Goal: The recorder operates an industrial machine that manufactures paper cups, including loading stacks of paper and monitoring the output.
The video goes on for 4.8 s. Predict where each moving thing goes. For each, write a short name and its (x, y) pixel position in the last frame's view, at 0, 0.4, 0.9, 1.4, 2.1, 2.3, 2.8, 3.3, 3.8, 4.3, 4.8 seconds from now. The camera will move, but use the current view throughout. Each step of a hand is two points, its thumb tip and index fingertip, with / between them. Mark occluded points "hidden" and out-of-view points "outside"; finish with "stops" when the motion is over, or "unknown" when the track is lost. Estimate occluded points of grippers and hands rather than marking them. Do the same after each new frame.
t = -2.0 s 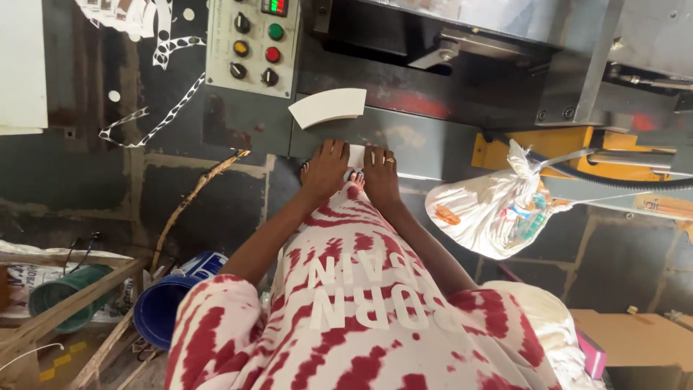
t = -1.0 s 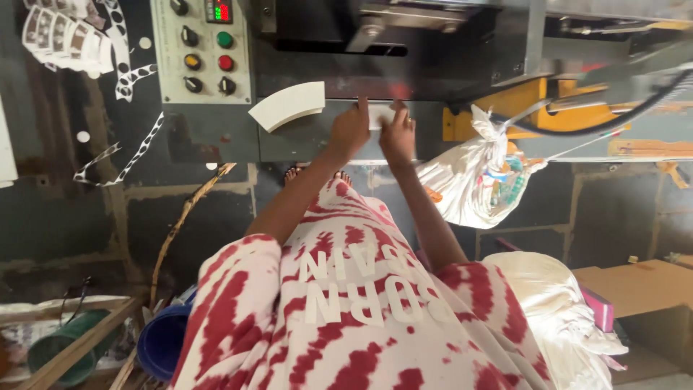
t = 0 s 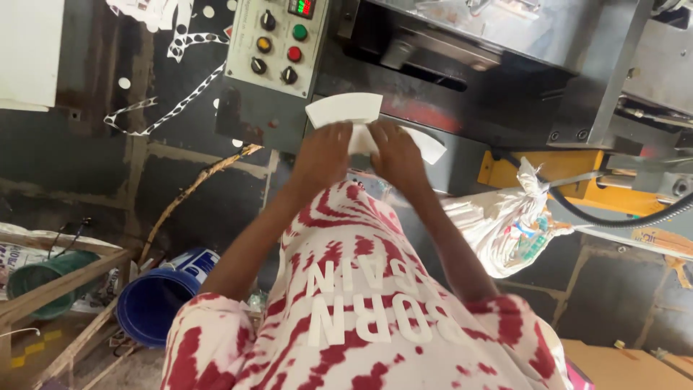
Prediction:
thin bundle of white paper cup blanks: (361, 140) (371, 153) (404, 153) hidden hidden hidden hidden hidden hidden hidden hidden
thin bundle of white paper cup blanks: hidden hidden hidden hidden (355, 129) (361, 149) (372, 162) (431, 140) hidden hidden hidden
thin bundle of white paper cup blanks: hidden hidden hidden hidden hidden hidden hidden hidden (355, 105) (351, 126) (360, 150)
left hand: (346, 152)/(348, 125) (357, 162)/(359, 146) (379, 165)/(388, 148) (406, 131)/(419, 110) (342, 143)/(345, 118) (352, 166)/(355, 142) (359, 166)/(362, 157) (424, 136)/(422, 125) (346, 122)/(347, 97) (336, 137)/(337, 118) (343, 161)/(349, 140)
right hand: (374, 153)/(371, 125) (379, 164)/(385, 142) (410, 151)/(413, 144) (429, 140)/(445, 122) (367, 144)/(359, 121) (367, 168)/(371, 142) (382, 170)/(381, 159) (443, 145)/(452, 151) (388, 119)/(382, 98) (372, 140)/(362, 114) (366, 168)/(376, 142)

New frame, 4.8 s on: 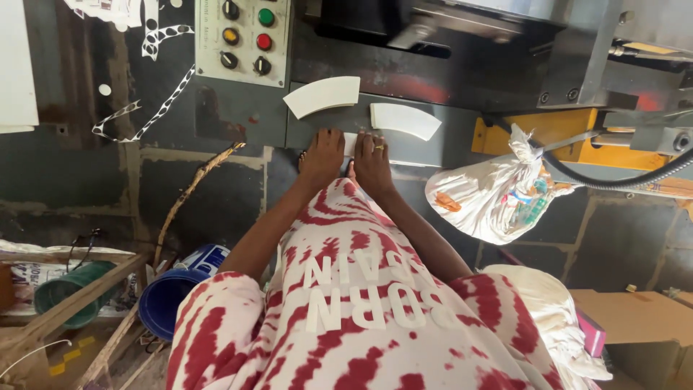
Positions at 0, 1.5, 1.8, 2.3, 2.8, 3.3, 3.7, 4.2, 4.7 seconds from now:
stack of white paper cup blanks: (405, 119) (406, 127) (390, 135) (401, 138) stops
thin bundle of white paper cup blanks: (350, 143) (409, 122) hidden hidden hidden hidden hidden hidden hidden
thin bundle of white paper cup blanks: hidden hidden hidden (315, 111) (337, 160) (353, 157) (411, 133) hidden hidden
left hand: (334, 156)/(337, 134) (396, 125)/(394, 114) (338, 120)/(327, 104) (306, 130)/(301, 114) (329, 178)/(328, 152) (335, 164)/(337, 157) (398, 129)/(393, 110) (332, 121)/(323, 98) (316, 144)/(308, 127)
right hand: (359, 161)/(365, 133) (415, 131)/(420, 122) (375, 122)/(378, 106) (333, 122)/(321, 107) (350, 172)/(350, 148) (359, 170)/(361, 154) (425, 136)/(434, 129) (366, 119)/(368, 94) (350, 139)/(337, 111)

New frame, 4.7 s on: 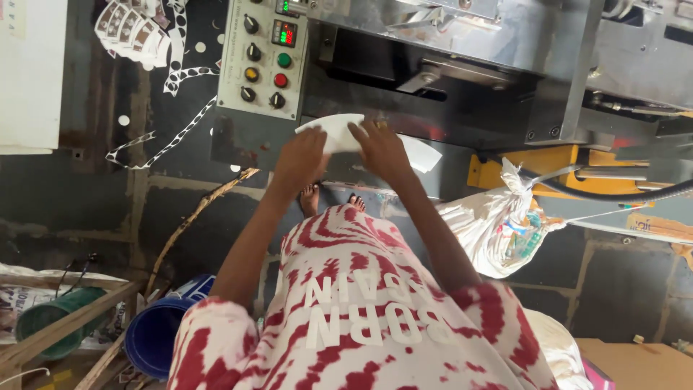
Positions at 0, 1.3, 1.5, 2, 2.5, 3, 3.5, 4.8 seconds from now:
thin bundle of white paper cup blanks: (340, 136) (418, 149) (418, 139) hidden hidden hidden hidden hidden
thin bundle of white paper cup blanks: hidden hidden hidden (343, 118) (341, 137) (359, 170) (359, 169) hidden
left hand: (328, 155)/(322, 138) (405, 165)/(404, 138) (419, 136)/(411, 118) (331, 135)/(324, 116) (330, 155)/(325, 136) (345, 180)/(346, 159) (347, 179)/(347, 157) (328, 129)/(320, 112)
right hand: (362, 151)/(351, 124) (429, 149)/(442, 145) (430, 146)/(435, 135) (361, 128)/(360, 108) (360, 153)/(347, 130) (373, 185)/(375, 159) (369, 182)/(376, 159) (362, 127)/(358, 106)

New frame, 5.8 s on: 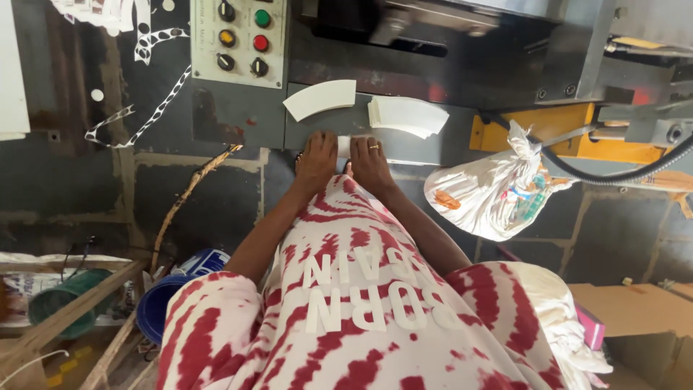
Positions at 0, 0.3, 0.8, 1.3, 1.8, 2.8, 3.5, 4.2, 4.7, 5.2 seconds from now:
stack of white paper cup blanks: (408, 115) (408, 115) (426, 107) (407, 111) (407, 111) (405, 109) (409, 153) (397, 120) (398, 124) (400, 125)
thin bundle of white paper cup blanks: (343, 146) (366, 144) (425, 104) hidden hidden hidden hidden hidden hidden hidden
thin bundle of white paper cup blanks: hidden hidden hidden (317, 89) (336, 140) (405, 117) hidden hidden hidden hidden
left hand: (329, 154)/(331, 136) (336, 155)/(339, 141) (417, 101)/(416, 85) (314, 108)/(313, 88) (324, 156)/(326, 132) (390, 116)/(387, 99) (410, 141)/(399, 117) (378, 135)/(377, 83) (368, 132)/(379, 99) (383, 143)/(390, 106)
right hand: (353, 160)/(356, 133) (360, 156)/(370, 137) (432, 104)/(446, 99) (334, 98)/(319, 86) (349, 157)/(349, 128) (423, 113)/(435, 109) (426, 167)/(428, 158) (406, 144)/(445, 108) (416, 141)/(441, 110) (409, 148)/(438, 106)

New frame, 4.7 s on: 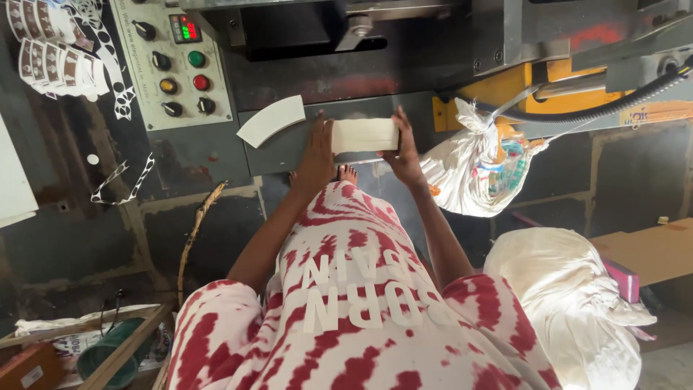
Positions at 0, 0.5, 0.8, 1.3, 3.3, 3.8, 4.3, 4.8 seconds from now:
stack of white paper cup blanks: (364, 135) (365, 137) (363, 144) (363, 142) outside outside outside outside
left hand: (331, 152)/(331, 120) (349, 159)/(344, 123) (344, 162)/(340, 126) (351, 162)/(352, 128) outside outside outside outside
right hand: (380, 149)/(394, 116) (369, 161)/(384, 115) (363, 175)/(384, 107) (367, 165)/(368, 122) (384, 153)/(400, 133) (380, 150)/(390, 137) (377, 154)/(387, 141) (379, 152)/(384, 146)

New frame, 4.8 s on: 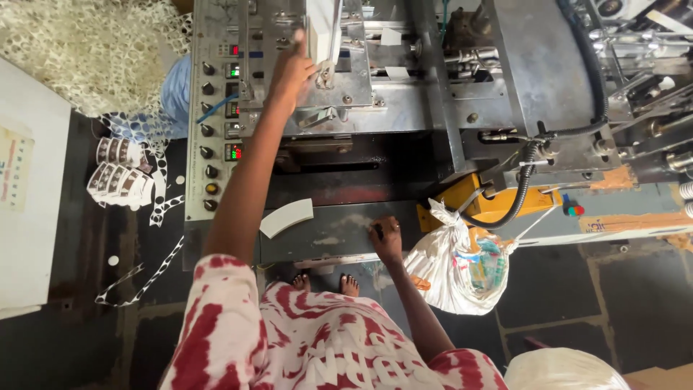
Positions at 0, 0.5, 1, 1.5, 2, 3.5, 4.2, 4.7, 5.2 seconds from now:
thin bundle of white paper cup blanks: hidden hidden hidden hidden hidden (313, 259) (356, 238) (347, 237) (365, 238)
left hand: (303, 36)/(305, 59) (286, 226)/(283, 218) (264, 277)/(263, 272) (257, 266)/(256, 262) (280, 241)/(278, 231) (300, 274)/(297, 253) (341, 242)/(332, 228) (320, 236)/(306, 217) (286, 246)/(281, 234)
right hand: (370, 229)/(374, 224) (325, 167)/(322, 162) (323, 64)/(318, 24) (317, 72)/(323, 34) (295, 170)/(294, 161) (330, 272)/(323, 246) (366, 232)/(372, 229) (361, 237)/(367, 223) (302, 237)/(288, 229)

